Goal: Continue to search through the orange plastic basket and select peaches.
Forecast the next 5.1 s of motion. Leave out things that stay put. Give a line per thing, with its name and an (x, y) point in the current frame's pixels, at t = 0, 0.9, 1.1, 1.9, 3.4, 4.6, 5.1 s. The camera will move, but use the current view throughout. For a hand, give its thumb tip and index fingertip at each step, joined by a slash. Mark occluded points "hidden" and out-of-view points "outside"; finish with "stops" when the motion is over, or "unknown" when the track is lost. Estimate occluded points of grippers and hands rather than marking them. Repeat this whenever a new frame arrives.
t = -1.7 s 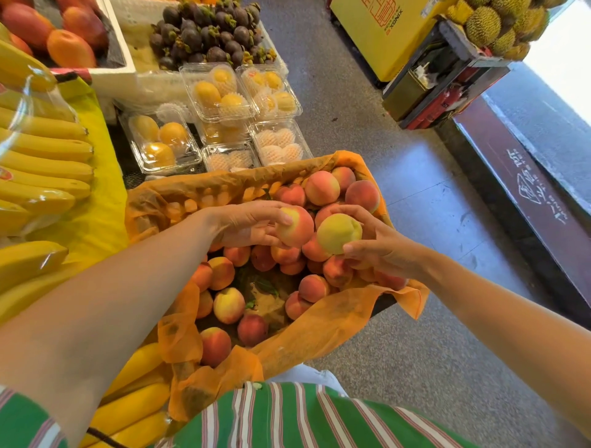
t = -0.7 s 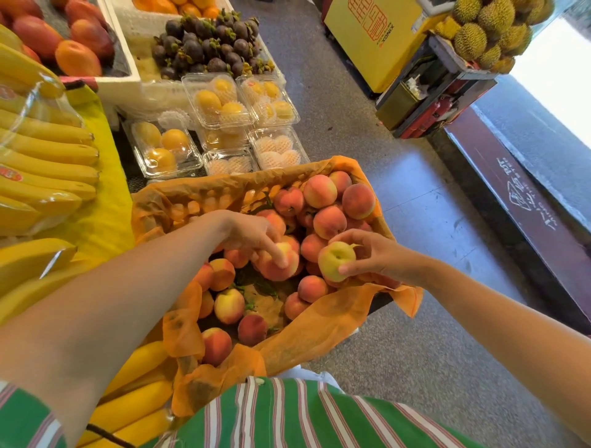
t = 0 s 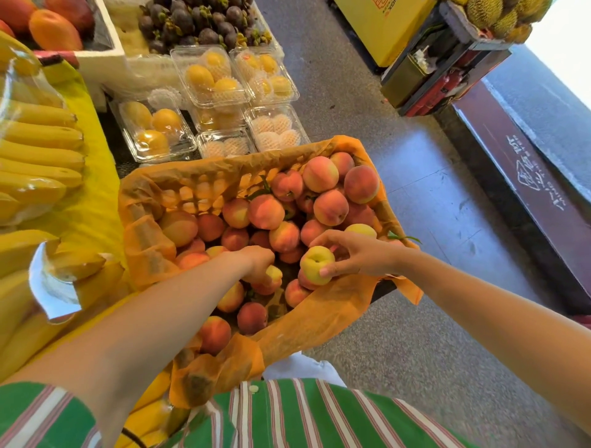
yellow-green peach: (317, 265) (278, 306) stops
dark red peach: hidden (259, 247) (256, 245) (243, 236) (288, 239) (309, 239) (306, 260)
orange-red peach: (178, 227) (178, 227) (178, 227) (178, 227) hidden (270, 237) (274, 266)
left hand: (272, 284)/(262, 270) (189, 188)/(191, 157) (188, 182)/(190, 157) (190, 180)/(191, 165) (196, 224)/(200, 226) (274, 237)/(282, 220) (277, 272)/(274, 252)
right hand: (319, 271)/(310, 246) (279, 304)/(267, 287) (245, 280)/(236, 260) (239, 220)/(234, 247) (288, 221)/(280, 252) (317, 248)/(299, 224) (303, 268)/(313, 250)

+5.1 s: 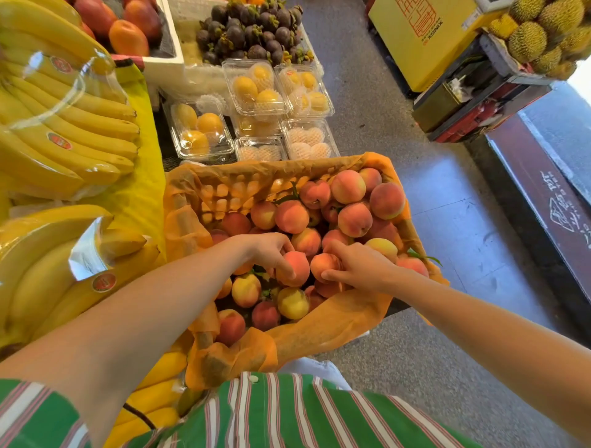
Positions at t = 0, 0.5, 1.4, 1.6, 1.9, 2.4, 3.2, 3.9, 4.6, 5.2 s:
dark red peach: (325, 267) (324, 264) (307, 281) stops
orange-red peach: (294, 268) (295, 269) (271, 269) (270, 266) stops
yellow-orange peach: hidden hidden hidden hidden hidden hidden hidden (222, 230) (271, 216) (318, 260)
left hand: (296, 274)/(295, 255) (301, 277)/(292, 258) (272, 262)/(267, 259) (273, 263)/(264, 252) (268, 255)/(265, 243) (216, 256)/(207, 225) (202, 237)/(192, 200) (202, 237)/(191, 201) (294, 218)/(279, 213) (289, 265)/(282, 236)
right hand: (321, 273)/(333, 258) (319, 270)/(317, 247) (314, 282)/(307, 264) (310, 274)/(305, 261) (291, 259)/(284, 251) (259, 263)/(248, 256) (224, 249)/(214, 230) (220, 251)/(213, 226) (293, 234)/(279, 202) (322, 269)/(307, 250)

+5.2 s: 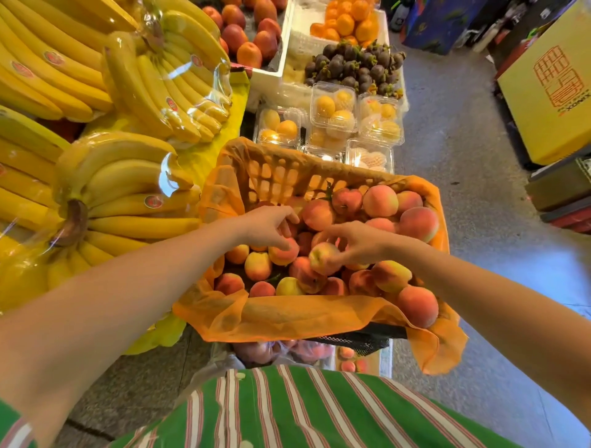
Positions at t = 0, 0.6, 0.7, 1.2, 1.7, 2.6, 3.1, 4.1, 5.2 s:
yellow-orange peach: (325, 258) (338, 272) stops
orange-yellow peach: (261, 237) (261, 237) (261, 237) (261, 238) (276, 217) (277, 273) stops
red-orange peach: (230, 285) (230, 285) (230, 285) (230, 285) (230, 285) (230, 285) (230, 285) (246, 265) (307, 250)
left hand: (293, 247)/(299, 222) (240, 202)/(248, 175) (236, 203)/(239, 167) (227, 200)/(232, 167) (259, 219)/(256, 187) (241, 218)/(249, 204) (226, 208)/(231, 176) (227, 208)/(234, 182) (240, 228)/(246, 209)
right hand: (323, 262)/(318, 243) (302, 249)/(298, 237) (282, 240)/(277, 225) (258, 248)/(252, 226) (278, 198)/(263, 226) (277, 281)/(260, 260) (238, 290)/(224, 268) (255, 274)/(238, 249) (308, 262)/(292, 239)

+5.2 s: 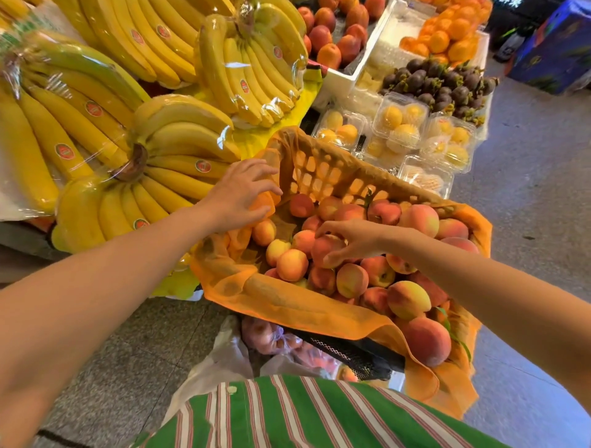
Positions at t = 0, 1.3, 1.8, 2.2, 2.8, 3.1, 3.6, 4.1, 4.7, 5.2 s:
red-orange peach: (328, 250) (327, 249) (327, 249) (327, 249) (327, 249) (327, 249) (327, 249) (315, 231) (257, 261) (248, 259)
small red peach: (312, 224) hidden (317, 210) (289, 212) (280, 217) (280, 217) (280, 217) (280, 217) (280, 217) hidden
left hand: (269, 209)/(279, 193) (254, 189)/(270, 162) (263, 219)/(269, 184) (263, 204)/(260, 203) (262, 198)/(271, 184) (262, 197)/(270, 186) (268, 195)/(277, 179) (268, 197)/(278, 181) (259, 201)/(273, 184) (321, 205)/(326, 197)
right hand: (324, 262)/(316, 235) (283, 223)/(283, 217) (325, 196)/(309, 221) (290, 214)/(292, 209) (294, 209)/(303, 204) (291, 207)/(297, 204) (320, 217)/(317, 208) (299, 238)/(318, 212) (259, 266)/(258, 245) (359, 230)/(358, 222)

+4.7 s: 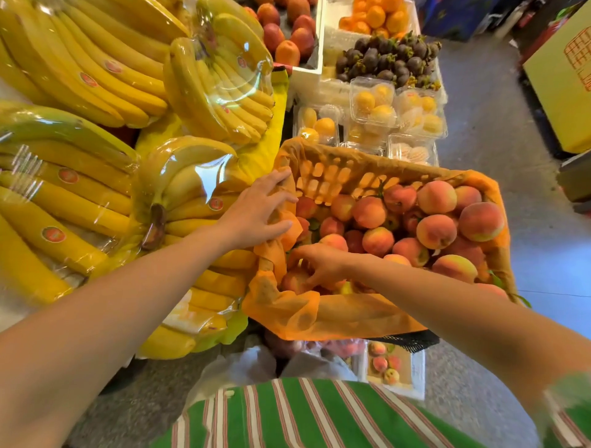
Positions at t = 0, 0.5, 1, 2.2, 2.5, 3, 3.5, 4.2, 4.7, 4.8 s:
red-orange peach: (297, 281) (286, 282) stops
pink and yellow peach: (436, 231) (441, 231) (446, 231) (322, 171) (309, 172) (323, 203) (298, 251) (294, 248) stops
large pink-red peach: (481, 222) (481, 222) (478, 221) (348, 221) (323, 222) hidden hidden hidden hidden hidden
left hand: (293, 224)/(295, 201) (357, 210)/(355, 200) (446, 250)/(448, 217) (329, 165)/(330, 155) (314, 170)/(317, 160) (330, 201)/(327, 182) (300, 197)/(307, 192) (395, 200)/(406, 183) (399, 214)/(409, 184) (394, 213)/(408, 186)
right hand: (302, 285)/(290, 264) (398, 223)/(393, 215) (470, 244)/(473, 202) (345, 230)/(347, 205) (317, 231)/(323, 203) (333, 195)/(322, 196) (291, 249)/(296, 230) (434, 206)/(443, 193) (425, 212)/(440, 183) (427, 212)/(442, 182)

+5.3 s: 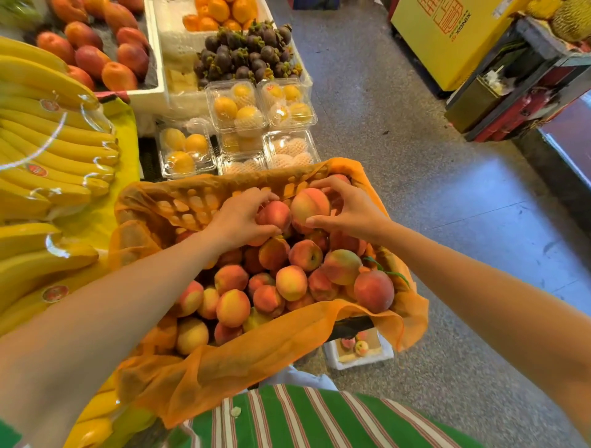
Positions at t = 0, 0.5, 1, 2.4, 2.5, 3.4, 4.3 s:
pink peach with yellow patch: (310, 207) (232, 283) (209, 333) stops
creased red peach: (273, 216) (197, 248) (208, 277) stops
red and green peach: (342, 267) (342, 267) (342, 267) (289, 265) (264, 284) (234, 329) (234, 329)
left hand: (281, 232)/(277, 201) (207, 258)/(212, 233) (195, 285)/(220, 264) (234, 274)/(265, 260) (214, 262)/(245, 252) (216, 243)/(225, 230) (299, 233)/(313, 206)
right hand: (306, 221)/(311, 188) (232, 296)/(227, 266) (210, 344)/(199, 316) (280, 278)/(287, 248) (255, 296)/(262, 267) (258, 289)/(263, 274) (336, 263)/(344, 230)

